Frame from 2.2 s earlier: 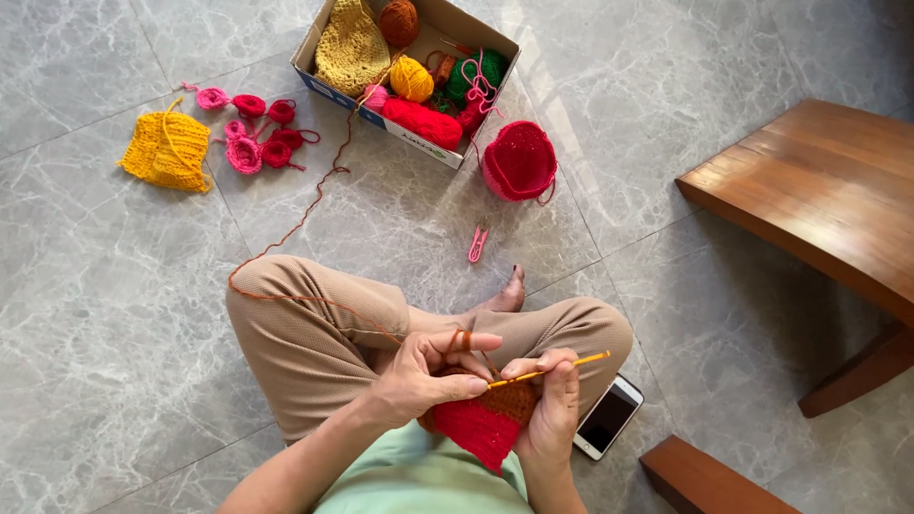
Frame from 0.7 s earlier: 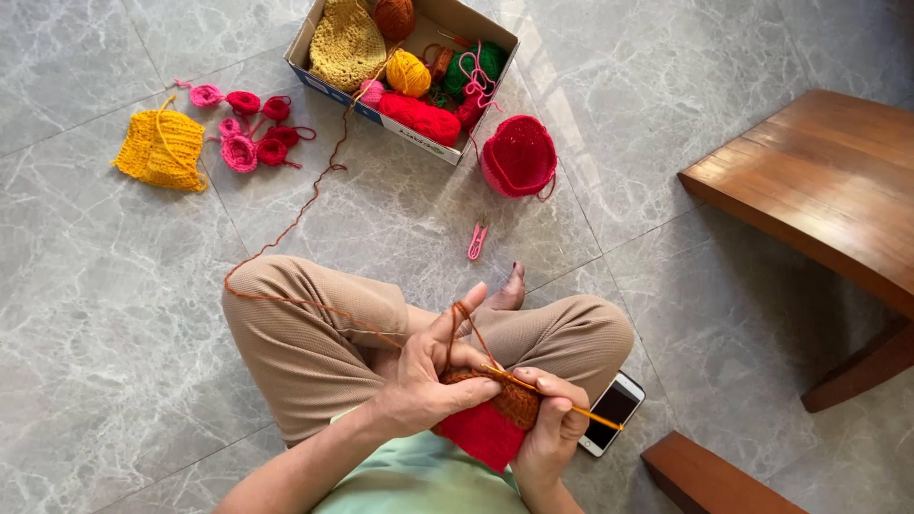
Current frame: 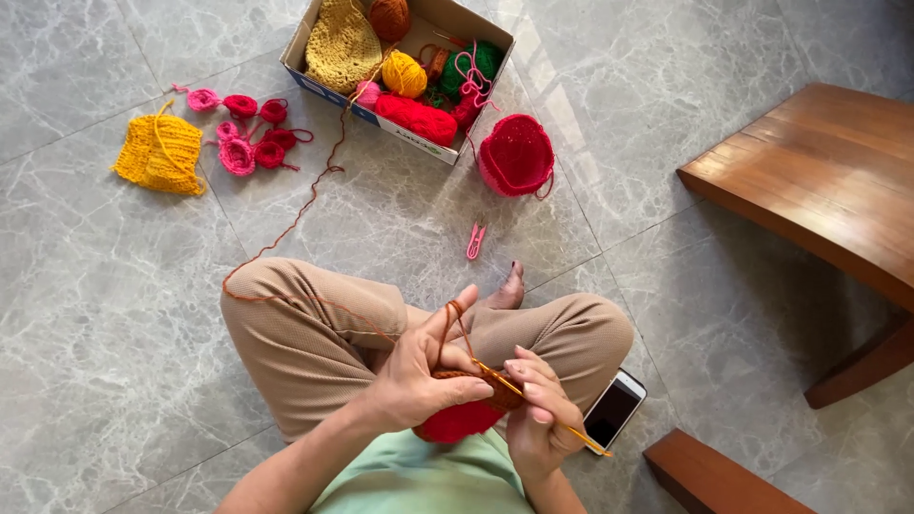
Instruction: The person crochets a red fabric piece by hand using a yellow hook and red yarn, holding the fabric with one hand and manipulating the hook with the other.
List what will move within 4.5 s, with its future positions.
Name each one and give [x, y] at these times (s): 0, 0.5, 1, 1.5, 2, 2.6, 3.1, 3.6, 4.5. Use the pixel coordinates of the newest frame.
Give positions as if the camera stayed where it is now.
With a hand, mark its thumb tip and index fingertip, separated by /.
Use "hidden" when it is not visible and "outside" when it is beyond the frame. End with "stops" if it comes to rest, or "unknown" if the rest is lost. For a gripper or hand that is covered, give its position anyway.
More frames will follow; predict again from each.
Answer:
yellow crochet hook: [543, 408] [560, 401] [535, 412] [565, 422] [555, 386] [573, 424] [577, 426] [577, 402] [558, 375]
red and brown crochet piece: [466, 410] [467, 395] [467, 420] [439, 426] [498, 421] [516, 422] [520, 433] [526, 429] [488, 423]
brown yarn strand: [243, 264] [241, 267] [242, 269] [243, 266] [247, 262] [384, 242] [404, 250] [428, 247] [422, 247]
left hand: [482, 394]/[472, 290] [480, 384]/[488, 305] [479, 407]/[499, 325] [442, 414]/[488, 374] [492, 401]/[514, 372] [451, 357]/[449, 256] [484, 375]/[505, 299] [512, 422]/[513, 312] [478, 398]/[496, 338]
right hand: [540, 418]/[530, 397] [573, 410]/[549, 393] [527, 420]/[524, 399] [580, 434]/[554, 414] [566, 389]/[546, 381] [591, 420]/[563, 423] [600, 425]/[573, 425] [595, 406]/[570, 398] [581, 373]/[558, 376]

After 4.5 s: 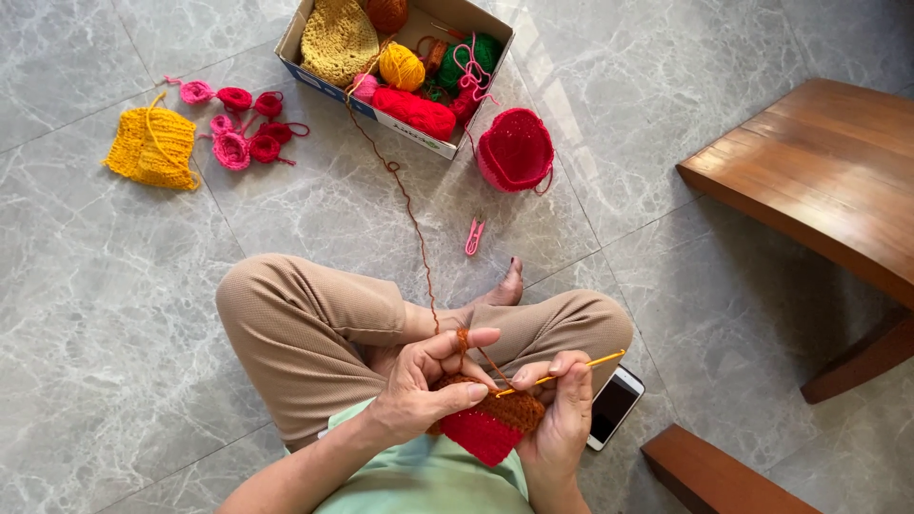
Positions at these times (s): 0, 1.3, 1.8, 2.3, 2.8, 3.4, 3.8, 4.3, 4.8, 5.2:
yellow crochet hook: [558, 373] [555, 401] [517, 404] [568, 395] [534, 417] [571, 426] [564, 422] [556, 394] [549, 376] [567, 393]
red and brown crochet piece: [488, 421] [486, 413] [465, 419] [478, 410] [468, 438] [435, 433] [434, 433] [491, 406] [483, 411] [481, 404]
left hand: [478, 397]/[496, 336] [488, 402]/[482, 303] [490, 409]/[465, 293] [480, 389]/[470, 288] [486, 414]/[493, 305] [453, 426]/[500, 337] [456, 429]/[503, 342] [488, 406]/[502, 313] [476, 394]/[489, 331] [472, 387]/[483, 327]
right hand: [582, 371]/[558, 374] [567, 413]/[548, 394] [506, 422]/[514, 405] [589, 401]/[563, 390] [526, 428]/[523, 406] [583, 437]/[561, 419] [573, 433]/[554, 415] [560, 398]/[547, 385] [574, 379]/[551, 369] [584, 398]/[564, 387]

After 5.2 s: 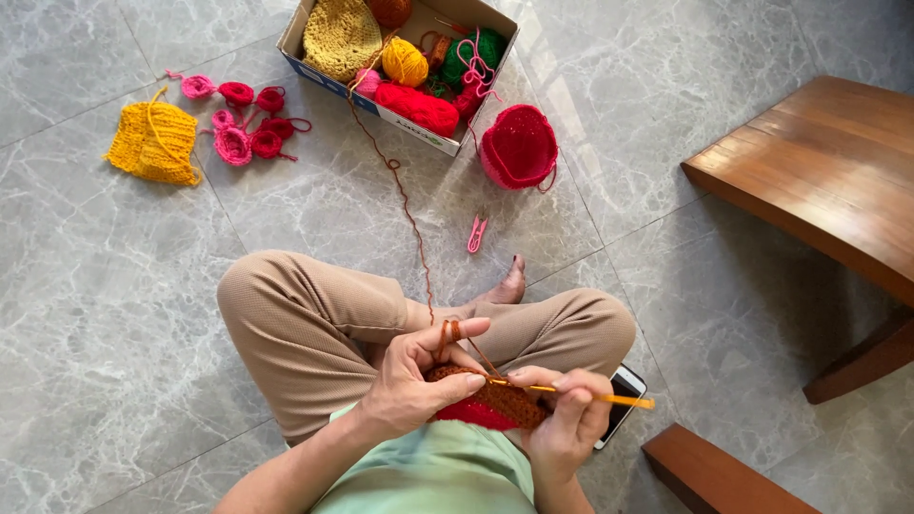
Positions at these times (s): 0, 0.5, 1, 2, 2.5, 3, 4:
yellow crochet hook: [568, 393] [550, 412] [550, 402] [528, 396] [569, 424] [528, 392] [579, 433]
red and brown crochet piece: [483, 403] [477, 405] [496, 414] [487, 413] [459, 409] [484, 413] [438, 440]
left hand: [474, 386]/[484, 326] [478, 385]/[488, 321] [490, 388]/[506, 344] [504, 397]/[473, 292] [481, 394]/[477, 289] [505, 405]/[509, 390] [465, 429]/[513, 354]
right hand: [586, 398]/[566, 386] [554, 425]/[547, 406] [551, 407]/[544, 391] [515, 392]/[521, 381] [572, 433]/[559, 416] [517, 399]/[516, 385] [595, 449]/[570, 428]

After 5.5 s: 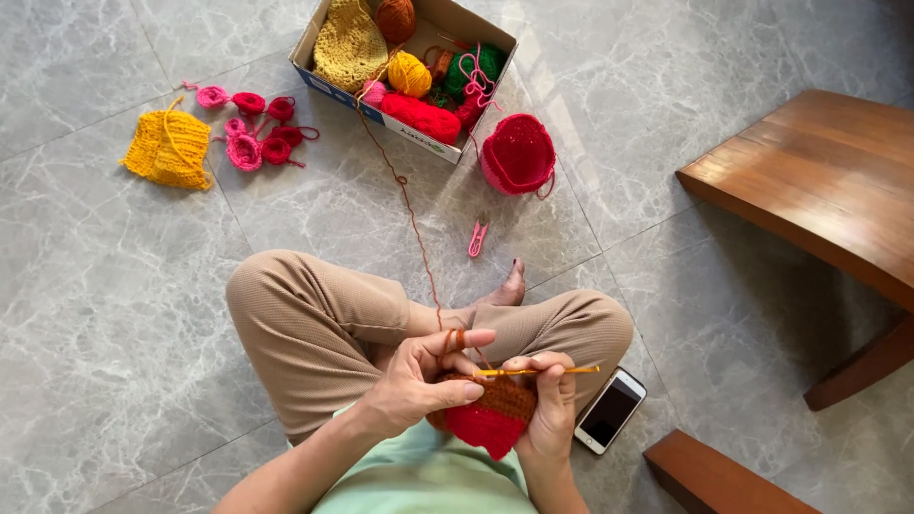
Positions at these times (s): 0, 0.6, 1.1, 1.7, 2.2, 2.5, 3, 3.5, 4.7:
yellow crochet hook: [536, 371] [566, 391] [541, 434] [578, 409] [525, 387] [541, 410] [571, 397] [548, 410] [539, 405]
red and brown crochet piece: [484, 414] [481, 397] [463, 374] [480, 400] [486, 407] [483, 414] [478, 397] [483, 421] [485, 421]
left hand: [473, 397]/[491, 339] [471, 393]/[494, 340] [478, 385]/[492, 334] [480, 389]/[466, 385] [499, 391]/[489, 301] [493, 399]/[479, 293] [488, 384]/[495, 311] [495, 411]/[507, 319] [502, 404]/[503, 317]
right hand: [557, 375]/[538, 366] [586, 394]/[563, 388] [526, 428]/[529, 412] [601, 419]/[572, 401] [512, 387]/[512, 374] [540, 426]/[540, 404] [590, 405]/[567, 393] [545, 426]/[543, 404] [534, 415]/[533, 398]

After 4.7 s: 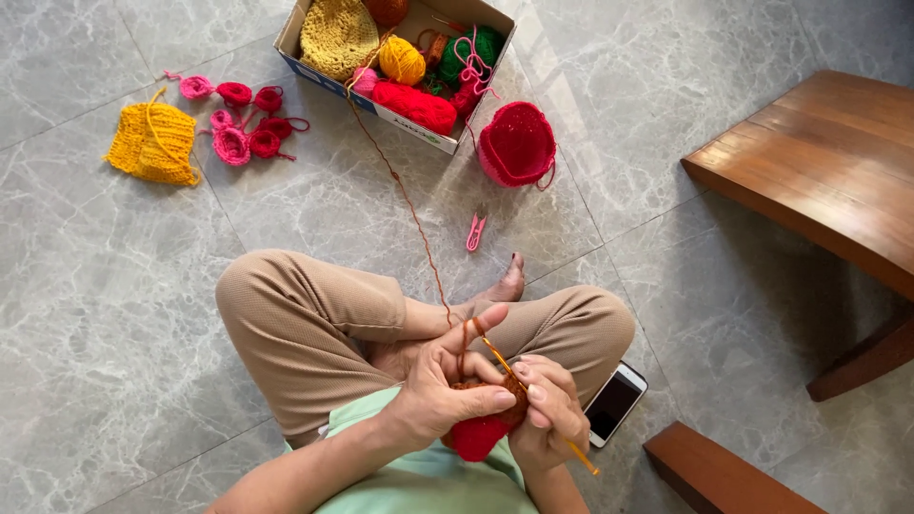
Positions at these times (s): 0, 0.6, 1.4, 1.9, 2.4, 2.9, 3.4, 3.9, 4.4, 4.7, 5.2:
yellow crochet hook: [538, 404] [574, 434] [580, 410] [588, 439] [547, 387] [542, 421] [567, 381] [515, 402] [574, 412] [552, 413] [533, 400]
red and brown crochet piece: [484, 420] [449, 432] [496, 429] [462, 437] [500, 416] [483, 398] [484, 416] [469, 396] [484, 405] [481, 418] [474, 415]
brown yarn strand: [426, 243] [415, 244] [423, 236] [423, 239] [416, 241] [414, 241] [414, 241] [405, 241] [405, 240] [411, 240] [423, 240]
left hand: [501, 403]/[501, 314] [465, 407]/[501, 355] [496, 407]/[511, 330] [463, 405]/[499, 363] [479, 410]/[510, 347] [488, 399]/[496, 321] [480, 386]/[494, 332] [484, 394]/[488, 312] [474, 388]/[488, 345] [482, 393]/[488, 324] [487, 398]/[499, 331]
right hand: [534, 414]/[533, 397] [585, 452]/[569, 426] [593, 428]/[575, 401] [606, 458]/[586, 433] [558, 392]/[541, 383] [533, 411]/[536, 407] [594, 385]/[569, 378] [502, 396]/[511, 391] [595, 425]/[573, 406] [555, 426]/[545, 403] [534, 412]/[531, 396]

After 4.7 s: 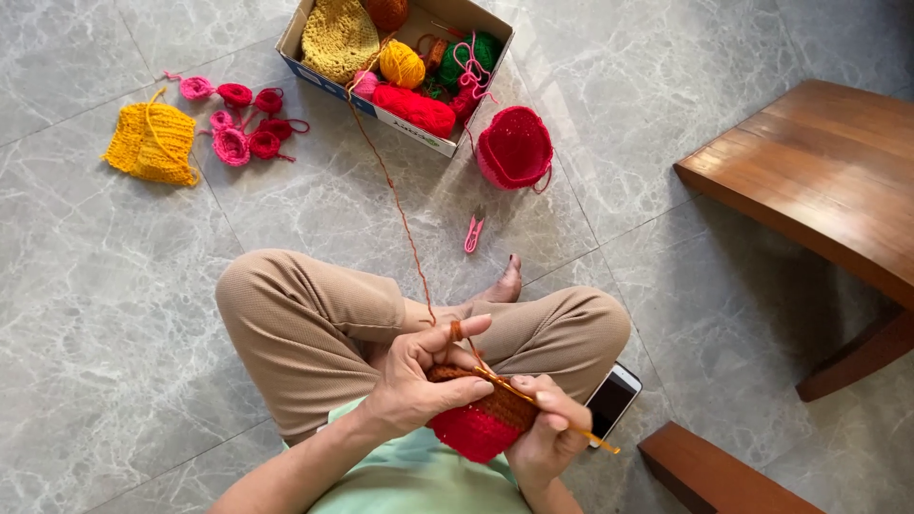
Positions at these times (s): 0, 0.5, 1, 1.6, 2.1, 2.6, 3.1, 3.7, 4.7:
yellow crochet hook: [550, 411] [532, 398] [569, 390] [532, 416] [578, 416] [572, 407] [548, 391] [542, 415] [513, 415]
red and brown crochet piece: [480, 417] [473, 414] [483, 421] [470, 420] [458, 422] [468, 431] [488, 415] [477, 400] [464, 407]
left hand: [480, 391]/[487, 324] [486, 396]/[497, 330] [482, 396]/[488, 300] [489, 404]/[483, 299] [472, 404]/[497, 316] [482, 417]/[503, 320] [506, 409]/[506, 313] [482, 392]/[490, 319] [481, 403]/[494, 327]
right hand: [553, 424]/[543, 402] [532, 411]/[529, 395] [595, 393]/[570, 387] [528, 432]/[532, 410] [593, 426]/[573, 407] [592, 415]/[571, 401] [570, 402]/[544, 386] [537, 414]/[543, 408] [498, 414]/[509, 408]

